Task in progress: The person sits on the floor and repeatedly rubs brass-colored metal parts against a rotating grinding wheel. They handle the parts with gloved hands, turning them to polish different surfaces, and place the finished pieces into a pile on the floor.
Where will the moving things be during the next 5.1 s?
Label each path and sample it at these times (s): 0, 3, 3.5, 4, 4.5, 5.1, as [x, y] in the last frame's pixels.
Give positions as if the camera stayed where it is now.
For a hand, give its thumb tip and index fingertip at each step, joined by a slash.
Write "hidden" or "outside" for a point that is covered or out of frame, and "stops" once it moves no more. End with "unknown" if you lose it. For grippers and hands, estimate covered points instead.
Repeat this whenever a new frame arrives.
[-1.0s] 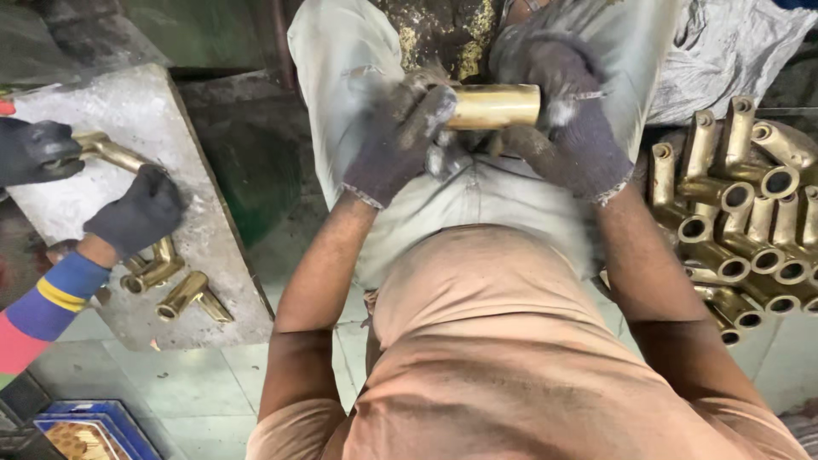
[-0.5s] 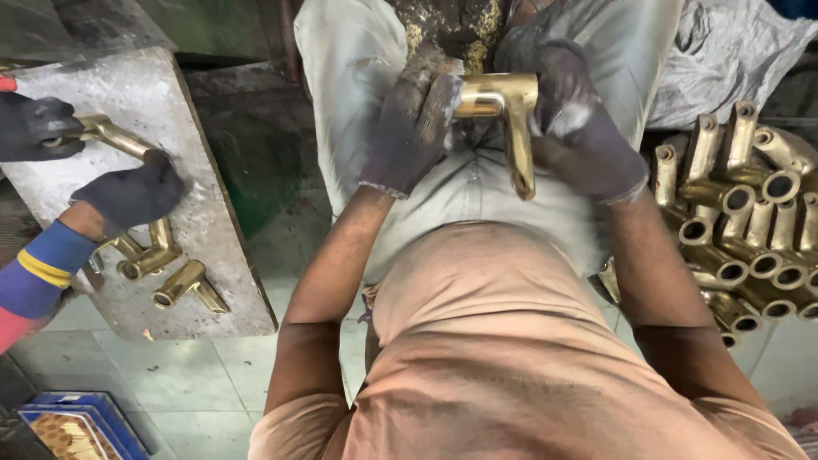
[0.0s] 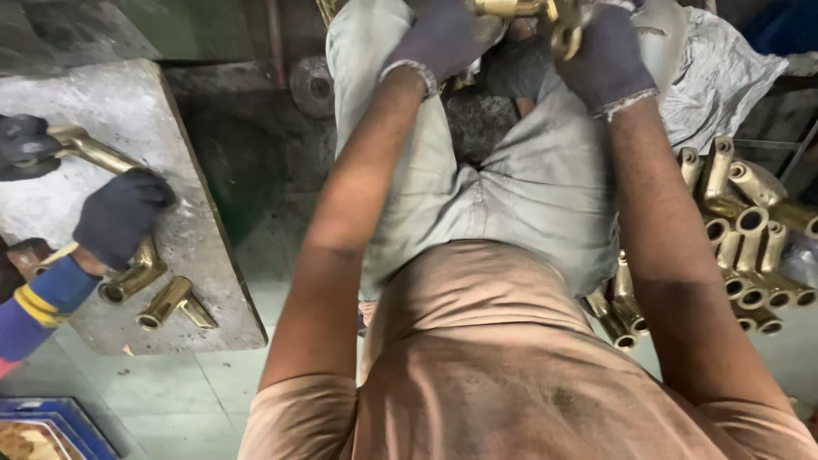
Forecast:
brass faucet body: [537, 10] [543, 23] outside [493, 95] [515, 120] [515, 120]
left hand: [503, 21]/[494, 16] [523, 23]/[523, 42] [500, 24]/[496, 25] [464, 64]/[474, 50] [497, 69]/[489, 56] [491, 68]/[498, 53]
right hand: [553, 33]/[565, 23] [542, 42]/[547, 26] [539, 48]/[544, 34] [497, 133]/[504, 117] [487, 156]/[527, 123] [487, 154]/[514, 129]

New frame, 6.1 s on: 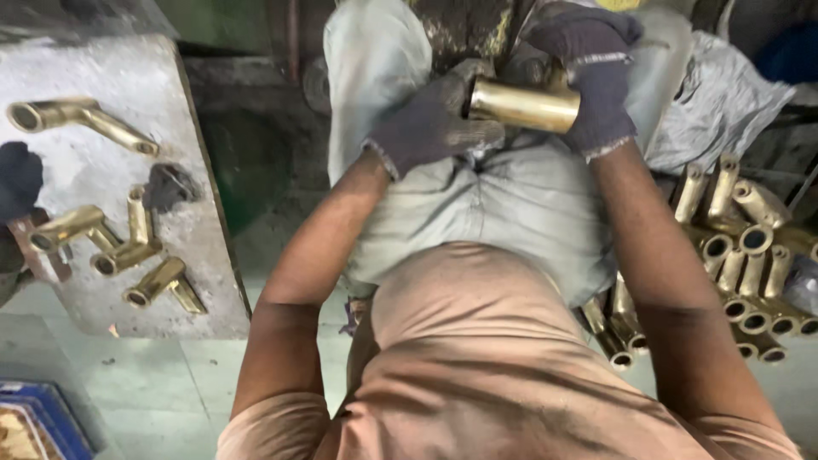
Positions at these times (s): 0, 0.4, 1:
brass faucet body: [524, 105] [564, 21] [514, 29]
left hand: [490, 128]/[494, 78] [530, 45]/[523, 11] [477, 43]/[465, 16]
right hand: [539, 86]/[557, 33] [550, 39]/[586, 4] [500, 36]/[498, 27]

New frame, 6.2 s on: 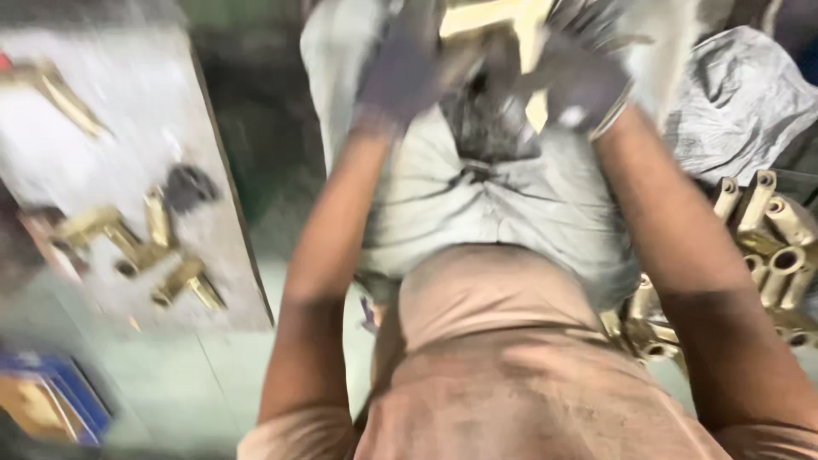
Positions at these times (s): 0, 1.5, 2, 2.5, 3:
brass faucet body: [509, 18] [508, 172] [502, 140] [465, 106] [464, 102]
left hand: [467, 48]/outside [515, 193]/[506, 157] [494, 125]/[472, 115] [443, 72]/[438, 52] [424, 68]/[424, 63]
right hand: [513, 83]/[509, 55] [514, 136]/[512, 98] [783, 244]/[805, 226] outside outside

